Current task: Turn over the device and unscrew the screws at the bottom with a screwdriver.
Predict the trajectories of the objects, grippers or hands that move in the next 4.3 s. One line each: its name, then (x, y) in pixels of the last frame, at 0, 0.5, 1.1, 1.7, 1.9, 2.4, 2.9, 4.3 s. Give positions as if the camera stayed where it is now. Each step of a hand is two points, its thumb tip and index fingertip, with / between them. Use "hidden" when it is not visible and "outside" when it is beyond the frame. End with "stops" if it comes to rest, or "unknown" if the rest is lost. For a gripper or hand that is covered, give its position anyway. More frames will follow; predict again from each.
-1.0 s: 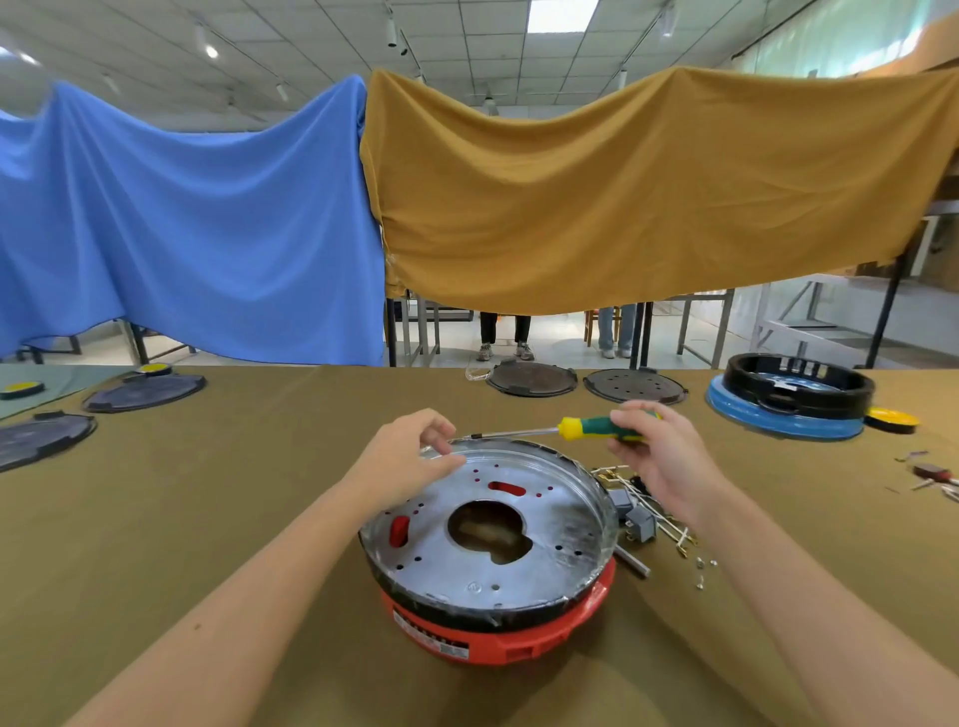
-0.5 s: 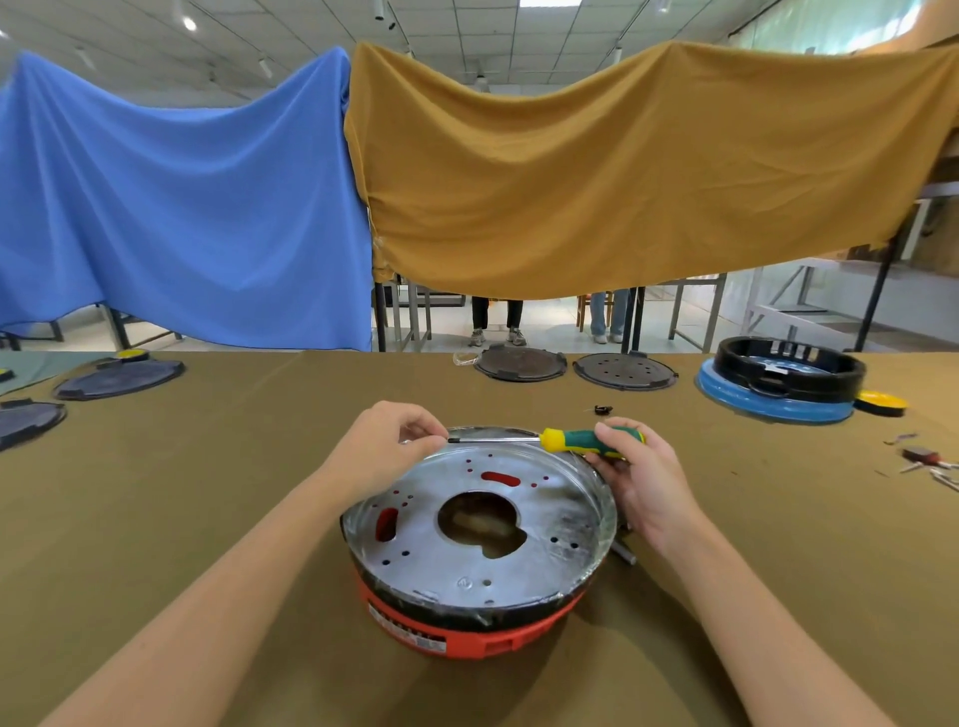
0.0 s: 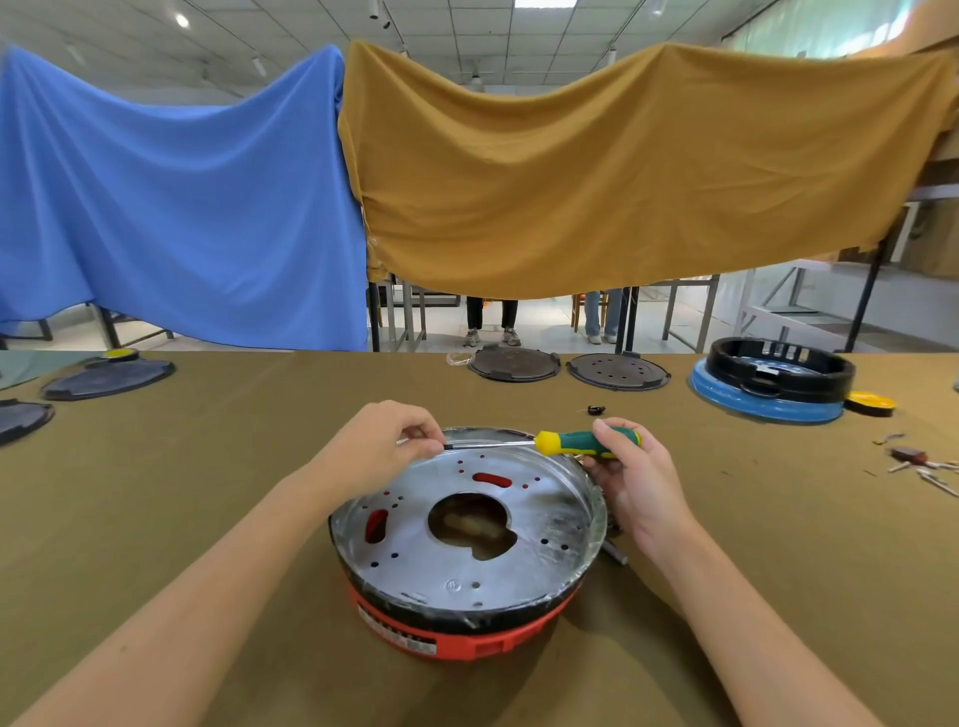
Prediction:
green and yellow screwdriver: (548, 442) (563, 424) (626, 382) (601, 418) (672, 418) (697, 499) (653, 485) (708, 436)
round perforated metal pan: (469, 523) (469, 523) (469, 523) (469, 523) (469, 523) (461, 513) (457, 472) (343, 462)
red plastic base ring: (466, 621) (466, 621) (466, 621) (466, 621) (466, 621) (466, 621) (466, 621) (599, 495)
small metal screw: (445, 445) (444, 434) (442, 418) (557, 493) (592, 517) (675, 571) hidden hidden
left hand: (440, 440)/(443, 450) (398, 416)/(405, 426) (440, 413)/(454, 420) (545, 459)/(556, 480) (565, 493)/(562, 506) (599, 592)/(579, 569) (554, 526)/(516, 552) (344, 531)/(347, 529)
right hand: (592, 423)/(593, 423) (609, 420)/(611, 415) (643, 406)/(616, 404) (535, 470)/(567, 461) (634, 476)/(649, 470) (687, 561)/(695, 544) (615, 522)/(620, 528) (688, 450)/(701, 460)

